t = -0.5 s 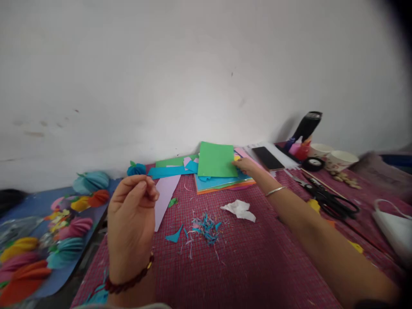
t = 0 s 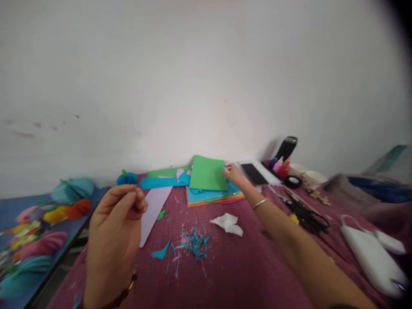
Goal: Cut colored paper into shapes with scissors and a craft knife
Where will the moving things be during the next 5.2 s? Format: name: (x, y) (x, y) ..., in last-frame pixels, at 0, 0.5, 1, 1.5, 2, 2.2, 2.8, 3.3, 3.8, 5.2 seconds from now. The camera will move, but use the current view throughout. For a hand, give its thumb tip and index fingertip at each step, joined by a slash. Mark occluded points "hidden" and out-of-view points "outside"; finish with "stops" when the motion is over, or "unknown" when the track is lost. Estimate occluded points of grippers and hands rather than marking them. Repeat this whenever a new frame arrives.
green paper sheet: (209, 173) (210, 174) (215, 168) (247, 191) (301, 294) outside (307, 301) (241, 299) (238, 296) (240, 302)
left hand: (139, 191)/(136, 188) (150, 189)/(144, 187) (147, 192)/(145, 190) (209, 204)/(185, 161) (252, 244)/(246, 227) outside/(295, 296) outside outside outside outside
right hand: (225, 171)/(227, 166) (222, 159)/(224, 157) (228, 152)/(227, 152) (265, 172)/(265, 171) (338, 241)/(326, 232) outside/(366, 275) outside outside outside outside

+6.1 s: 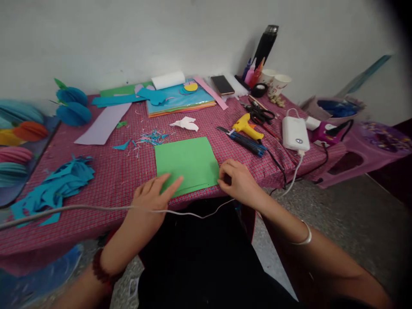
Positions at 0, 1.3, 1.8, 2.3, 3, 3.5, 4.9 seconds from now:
green paper sheet: (187, 165) (187, 167) (187, 169) (185, 170) (187, 182) (168, 192) (166, 189)
black-handled scissors: (257, 112) (257, 112) (257, 112) (257, 112) (257, 112) (257, 112) (286, 121)
left hand: (163, 197)/(179, 182) (152, 210)/(174, 199) (144, 222)/(159, 202) (193, 240)/(204, 238) (213, 202)/(218, 209) (202, 208)/(202, 214) (204, 212)/(201, 218)
right hand: (221, 180)/(222, 180) (215, 207)/(207, 186) (229, 199)/(221, 182) (221, 192)/(212, 182) (229, 189)/(218, 181) (270, 128)/(263, 126) (274, 150)/(275, 133)

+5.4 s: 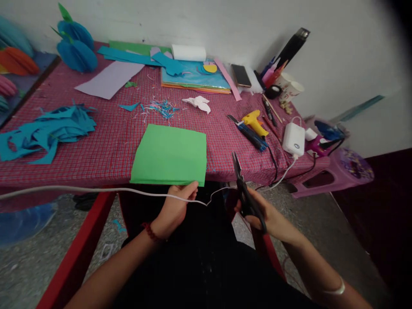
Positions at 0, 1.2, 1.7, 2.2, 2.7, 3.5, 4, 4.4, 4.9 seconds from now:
green paper sheet: (171, 156) (173, 157) (172, 150) (174, 148) (187, 130) (194, 125) (193, 170) (190, 158) (190, 156)
black-handled scissors: (245, 194) (233, 138) (231, 140) (234, 141) stops
left hand: (200, 183)/(195, 190) (213, 214)/(216, 214) (179, 175)/(185, 171) (157, 128)/(155, 115) (159, 149)/(157, 130) (143, 140)/(144, 132) (154, 185)/(165, 183) (161, 159)/(153, 168) (159, 155)/(154, 163)
right hand: (244, 217)/(239, 187) (238, 151)/(240, 137) (238, 148)/(238, 139) (225, 137)/(219, 110) (238, 119)/(232, 113) (244, 129)/(239, 125) (221, 180)/(214, 176) (212, 157)/(214, 163) (214, 152)/(218, 161)

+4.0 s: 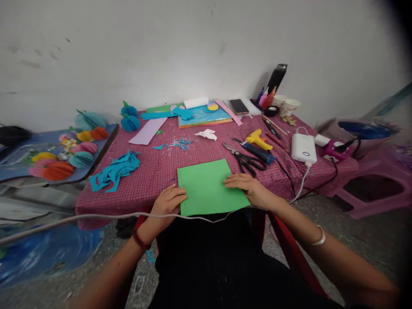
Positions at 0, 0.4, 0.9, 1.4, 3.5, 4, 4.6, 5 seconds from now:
green paper sheet: (209, 187) (205, 178) (206, 176) (205, 175) (202, 174) (206, 174) (206, 173) (193, 168)
left hand: (180, 201)/(188, 199) (184, 180)/(179, 188) (182, 177)/(179, 184) (182, 177)/(181, 182) unknown
right hand: (234, 194)/(227, 190) (223, 174)/(226, 180) (225, 171)/(230, 177) (225, 169)/(227, 174) (227, 168)/(223, 161) (226, 170)/(223, 161) (227, 171)/(222, 164) (213, 168)/(209, 158)

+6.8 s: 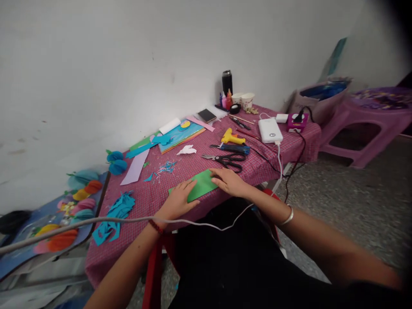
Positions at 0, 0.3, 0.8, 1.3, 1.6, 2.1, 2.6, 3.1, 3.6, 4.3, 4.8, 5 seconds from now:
green paper sheet: (199, 185) (201, 184) (198, 182) (194, 193) (174, 170) (191, 188) (186, 176) (190, 177) stops
left hand: (199, 201)/(199, 181) (197, 199)/(199, 185) (189, 187)/(195, 182) (191, 209)/(201, 202) (159, 185)/(135, 157) (198, 212)/(201, 210) (192, 196)/(193, 199) (192, 201)/(193, 198) (189, 198)/(191, 198) (189, 197)/(189, 202) (189, 197)/(188, 203) (188, 199)/(189, 197)
right hand: (212, 180)/(209, 171) (215, 173)/(210, 168) (216, 172)/(210, 170) (200, 179)/(192, 177) (180, 169)/(181, 170) (214, 204)/(205, 199) (202, 189)/(202, 192) (206, 190)/(206, 192) (206, 188)/(206, 189) (207, 187)/(207, 188) stops

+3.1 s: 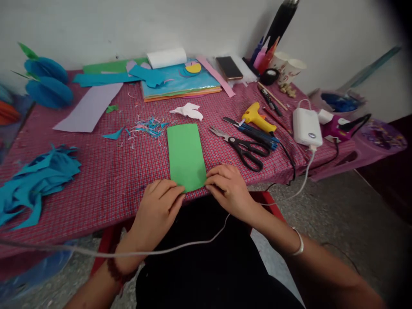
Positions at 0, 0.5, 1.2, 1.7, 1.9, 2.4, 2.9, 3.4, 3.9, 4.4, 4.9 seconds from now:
left hand: (181, 195)/(185, 190) (178, 190)/(181, 189) (179, 186)/(176, 195) (178, 187)/(175, 195) (175, 189)/(178, 187) (172, 196)/(195, 187) (171, 197)/(190, 186) (160, 204)/(174, 187) (165, 205)/(184, 188) (160, 203)/(173, 189) (179, 201)/(188, 186)
right hand: (207, 184)/(206, 186) (208, 181)/(207, 182) (208, 179)/(209, 181) (208, 180)/(211, 183) (208, 180)/(211, 183) (214, 176)/(209, 176) (205, 208)/(194, 185) (202, 200)/(188, 189) (204, 199)/(190, 188) (218, 196)/(206, 181) (222, 198)/(213, 180)

